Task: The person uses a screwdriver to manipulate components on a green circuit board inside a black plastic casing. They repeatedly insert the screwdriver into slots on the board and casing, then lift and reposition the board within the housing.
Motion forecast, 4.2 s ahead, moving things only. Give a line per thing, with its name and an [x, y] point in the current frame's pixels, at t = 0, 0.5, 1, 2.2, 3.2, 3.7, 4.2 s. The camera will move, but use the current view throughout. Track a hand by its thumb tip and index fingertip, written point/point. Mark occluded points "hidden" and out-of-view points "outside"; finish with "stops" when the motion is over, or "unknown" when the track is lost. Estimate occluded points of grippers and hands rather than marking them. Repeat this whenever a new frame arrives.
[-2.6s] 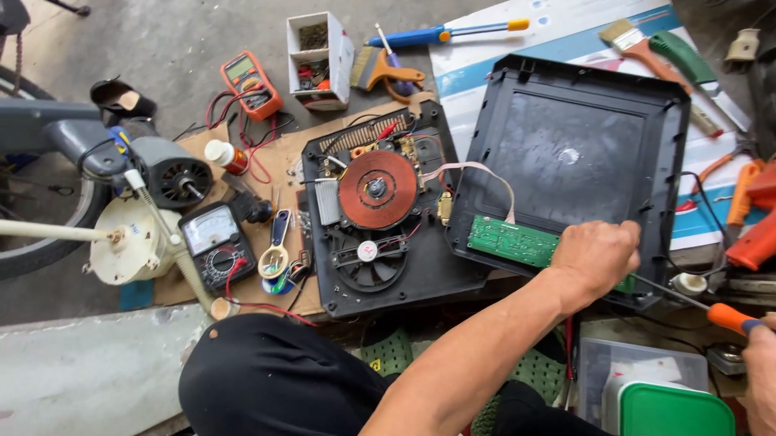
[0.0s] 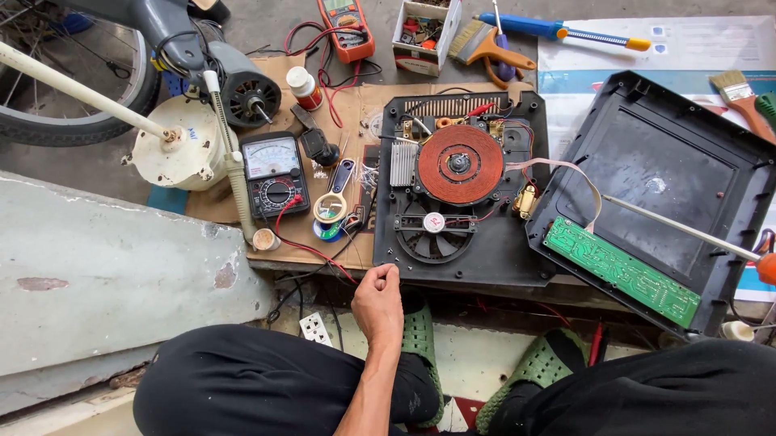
orange and blue screwdriver: hidden hidden outside outside [746, 429] [748, 431] [746, 396]
small metal screw: hidden hidden hidden [650, 339] [621, 327] [621, 331] [622, 294]
left hand: [396, 273]/[393, 271] [398, 262]/[391, 260] [437, 250]/[433, 249] [647, 335]/[651, 343] [622, 317]/[621, 330] [621, 322]/[622, 334] [621, 291]/[622, 295]

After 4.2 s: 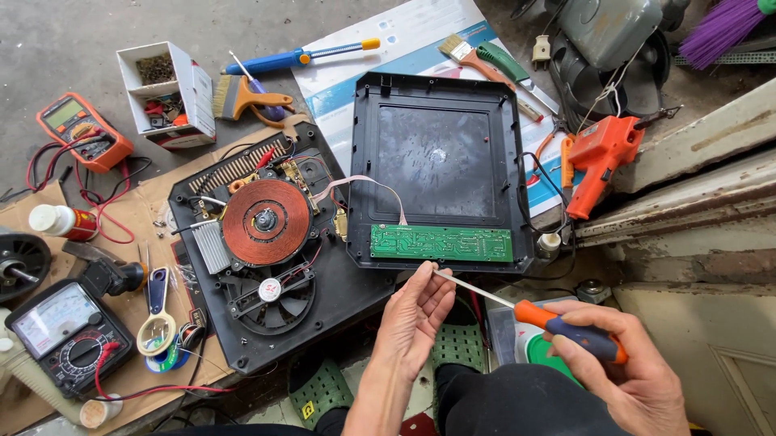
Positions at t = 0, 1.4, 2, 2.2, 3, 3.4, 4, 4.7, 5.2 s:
orange and blue screwdriver: [531, 312] [567, 310] [555, 312] [545, 316] [543, 271] [549, 249] [520, 218] [509, 222] [511, 225]
small metal screw: [434, 268] [452, 292] [446, 287] [449, 292] hidden hidden [443, 232] stops
left hand: [429, 268]/[437, 267] [443, 284]/[460, 290] [437, 280]/[452, 287] [439, 282]/[451, 292] [431, 264]/[451, 278] [418, 258]/[449, 269] [393, 272]/[419, 286] [393, 271]/[419, 284] [524, 223]/[481, 183]
right hand: [561, 346]/[561, 323] [471, 305]/[468, 295] [464, 299]/[463, 291] [460, 303]/[456, 297] [458, 269]/[449, 271] [464, 243]/[453, 251] [454, 222]/[451, 230] [445, 226]/[445, 235] [539, 226]/[547, 222]

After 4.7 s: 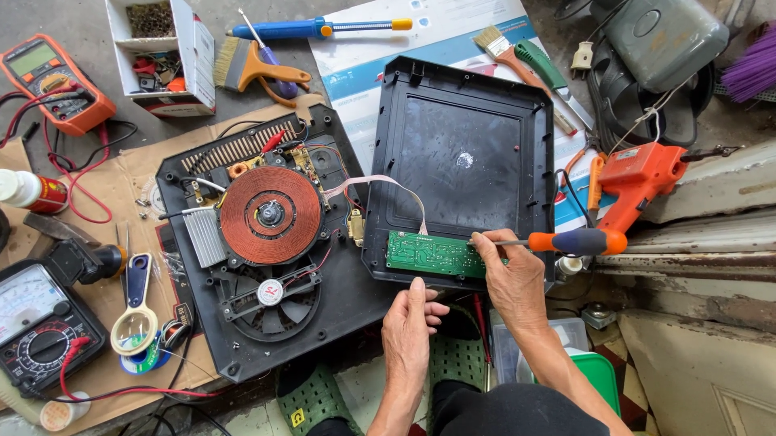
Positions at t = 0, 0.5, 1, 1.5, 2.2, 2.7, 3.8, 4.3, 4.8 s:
orange and blue screwdriver: [548, 242] [552, 246] [509, 202] [543, 244] [533, 234] [522, 231] [582, 210] [574, 192] [578, 185]
left hand: [416, 282]/[440, 297] [596, 260]/[552, 208] [557, 209]/[554, 179] [363, 283]/[356, 273] [373, 259]/[362, 248] [369, 254]/[360, 245] [453, 255]/[452, 242] [469, 238]/[456, 220] [473, 237]/[454, 228]
right hand: [476, 238]/[474, 247] [568, 245]/[575, 242] [679, 258]/[676, 221] [572, 258]/[577, 221] [545, 253]/[558, 219] [517, 242]/[551, 222] [567, 221]/[560, 215] [554, 195]/[554, 191] [562, 186]/[562, 184]

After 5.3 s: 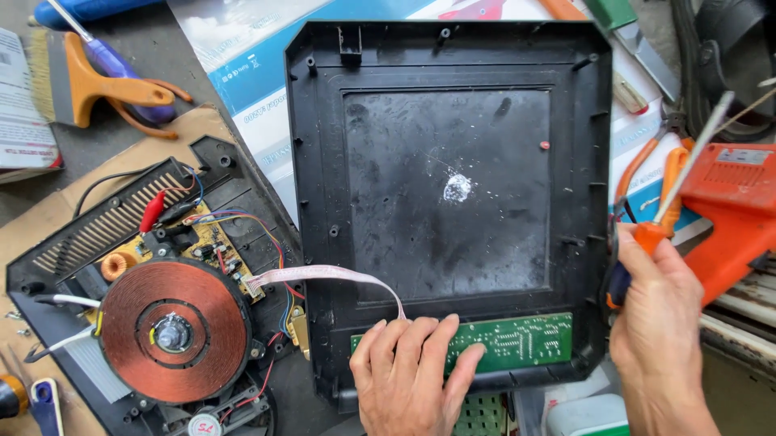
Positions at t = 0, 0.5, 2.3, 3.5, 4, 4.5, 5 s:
orange and blue screwdriver: [655, 228] outside [696, 278] outside outside outside outside
black plastic casing with green circuit board: [451, 211] [464, 237] stops
left hand: [482, 341]/[452, 323] outside outside outside outside outside outside
right hand: [616, 224]/[620, 221] [771, 409]/[744, 349] [754, 306]/[753, 293] outside outside outside outside

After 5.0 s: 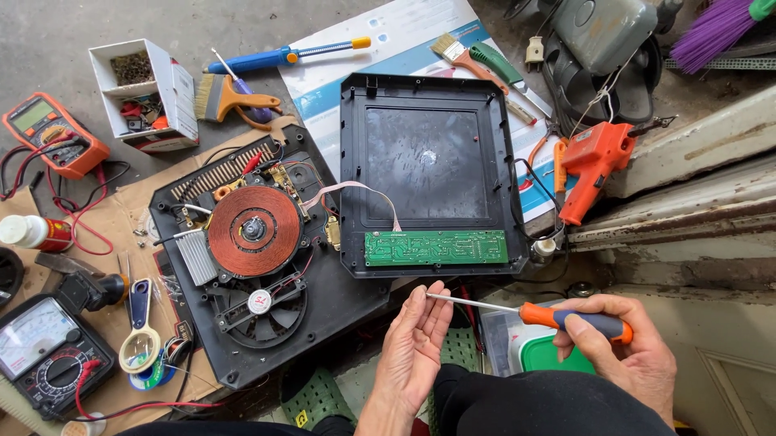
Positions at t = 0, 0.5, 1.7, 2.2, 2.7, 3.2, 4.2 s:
orange and blue screwdriver: [533, 314] [524, 310] [448, 282] [435, 277] [425, 271] stops
small metal screw: [427, 293] [423, 288] [376, 266] [370, 269] hidden hidden hidden
left hand: [419, 295]/[425, 287] [415, 291]/[424, 282] [371, 271]/[380, 268] [368, 282]/[377, 268] [372, 278]/[376, 261] [379, 290]/[377, 262] [383, 287]/[372, 268]
right hand: [571, 317]/[570, 313] [558, 330]/[559, 321] [477, 309]/[469, 294] [464, 301]/[454, 284] [451, 293]/[442, 277] [442, 290]/[431, 275] [448, 293]/[438, 277]

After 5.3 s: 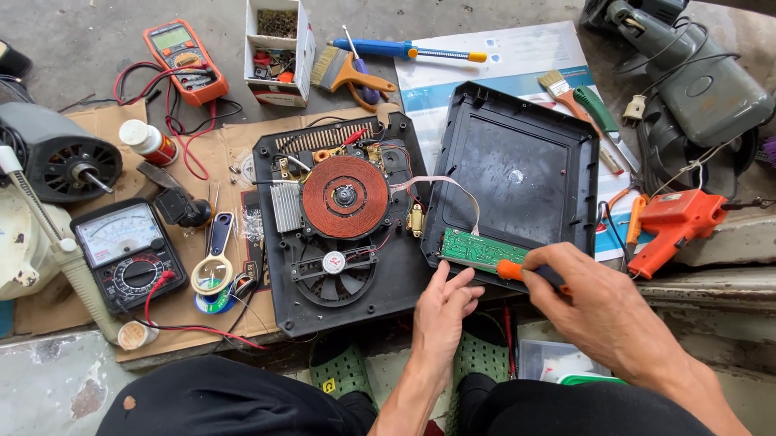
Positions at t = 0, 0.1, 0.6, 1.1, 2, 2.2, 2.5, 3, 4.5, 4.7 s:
orange and blue screwdriver: [509, 270] [525, 272] [584, 277] [598, 287] [518, 243] [476, 225] [451, 214] [456, 221] [612, 270] [619, 295]
left hand: [461, 288]/[442, 259] [436, 278]/[428, 252] [432, 255]/[430, 247] [430, 253]/[428, 249] [411, 256]/[412, 241] [409, 264]/[406, 247] [411, 267]/[404, 247] [412, 270]/[412, 259] [442, 247]/[439, 243] [454, 265]/[456, 261]
right hand: [530, 282]/[529, 276] [550, 284]/[548, 277] [614, 293]/[612, 291] [633, 298]/[628, 297] [525, 252]/[526, 235] [477, 225]/[479, 205] [445, 217]/[448, 210] [455, 216]/[455, 206] [646, 276]/[647, 266] [671, 303]/[678, 297]

